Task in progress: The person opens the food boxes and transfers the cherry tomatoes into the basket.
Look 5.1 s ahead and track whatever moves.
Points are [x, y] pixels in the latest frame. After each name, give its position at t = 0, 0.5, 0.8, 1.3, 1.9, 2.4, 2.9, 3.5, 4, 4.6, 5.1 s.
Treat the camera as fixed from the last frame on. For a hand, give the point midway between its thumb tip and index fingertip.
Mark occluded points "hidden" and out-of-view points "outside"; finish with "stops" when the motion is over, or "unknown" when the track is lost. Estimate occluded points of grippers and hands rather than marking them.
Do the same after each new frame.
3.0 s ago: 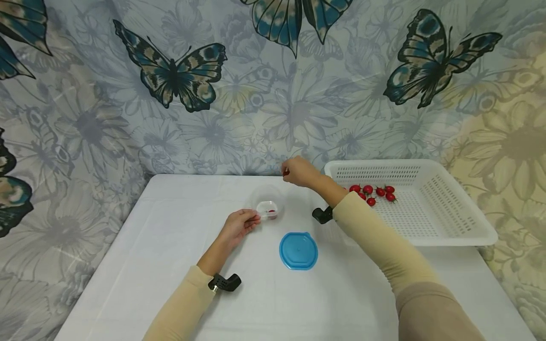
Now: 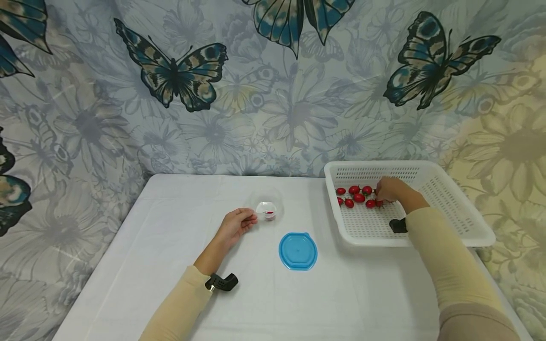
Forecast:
red cherry tomato: [270, 215] [270, 215] [270, 215] [270, 215] [270, 215] [270, 215] [270, 215] hidden hidden [268, 207] [283, 186]
right hand: [388, 198] [371, 175] [347, 168] [319, 171] [292, 182] [278, 196] [270, 207] [273, 213] [274, 213] [269, 207] [283, 186]

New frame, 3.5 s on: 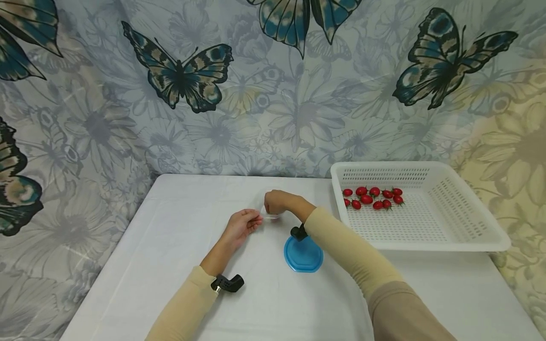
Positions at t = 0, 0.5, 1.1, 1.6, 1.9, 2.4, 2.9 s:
red cherry tomato: hidden hidden [274, 208] [288, 187] [300, 179] [324, 167] [353, 165]
right hand: [278, 214] [279, 214] [275, 208] [288, 186] [302, 177] [325, 166] [356, 163]

